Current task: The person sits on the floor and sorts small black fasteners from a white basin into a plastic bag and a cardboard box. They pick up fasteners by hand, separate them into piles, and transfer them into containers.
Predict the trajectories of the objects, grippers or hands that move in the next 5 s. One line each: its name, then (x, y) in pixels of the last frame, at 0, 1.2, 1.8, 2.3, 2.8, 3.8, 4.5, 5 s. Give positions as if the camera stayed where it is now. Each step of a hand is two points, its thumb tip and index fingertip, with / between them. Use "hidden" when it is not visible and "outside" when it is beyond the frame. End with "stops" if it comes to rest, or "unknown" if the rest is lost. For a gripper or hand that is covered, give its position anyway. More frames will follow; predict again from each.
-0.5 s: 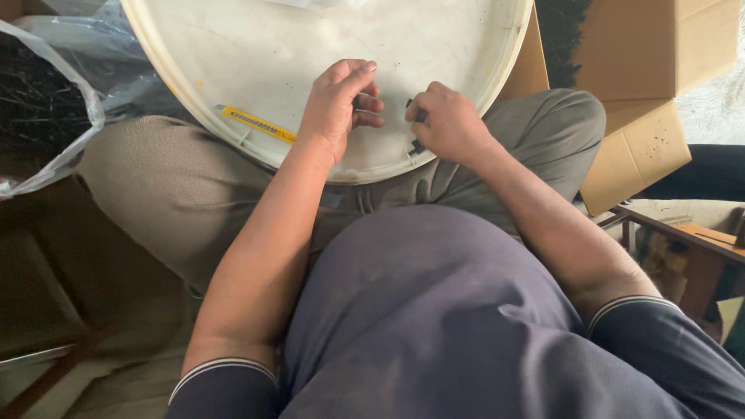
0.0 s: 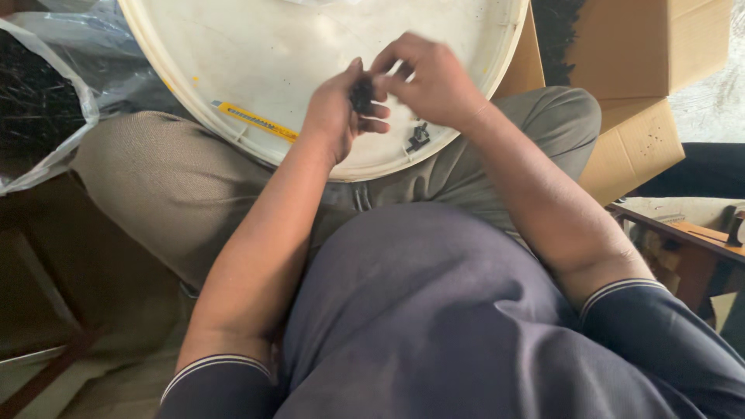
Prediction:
handful of small black fasteners: (362, 94) (353, 97) (355, 99) (362, 104) (347, 91) (354, 101) (353, 94) (364, 95)
pinch of small black fasteners: (420, 132) (408, 126) (414, 94) (424, 84) (437, 88) (434, 103) hidden hidden
left hand: (354, 61)/(378, 82) (364, 54)/(364, 73) (369, 58)/(372, 71) (369, 62)/(377, 78) (347, 49)/(358, 73) (365, 59)/(371, 75) (328, 39)/(369, 77) (352, 46)/(380, 79)
right hand: (387, 82)/(386, 69) (409, 134)/(404, 121) (415, 102)/(416, 94) (404, 103)/(406, 94) (442, 113)/(450, 82) (442, 107)/(443, 98) (404, 88)/(398, 71) (420, 102)/(419, 86)

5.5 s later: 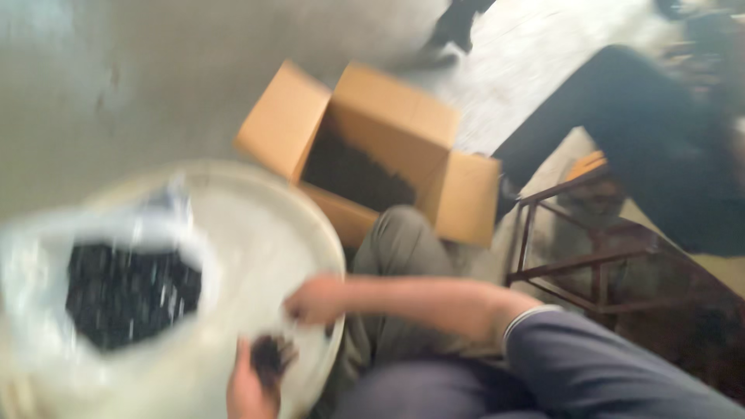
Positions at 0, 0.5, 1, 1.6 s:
handful of small black fasteners: (267, 356) (254, 340) (265, 318) (250, 335)
left hand: (241, 337)/(271, 333) (226, 318)/(250, 317) (257, 313)/(264, 304) (228, 316)/(249, 307)
right hand: (304, 323)/(298, 318) (327, 321)/(319, 312) (328, 299)/(329, 291) (317, 312)/(315, 299)

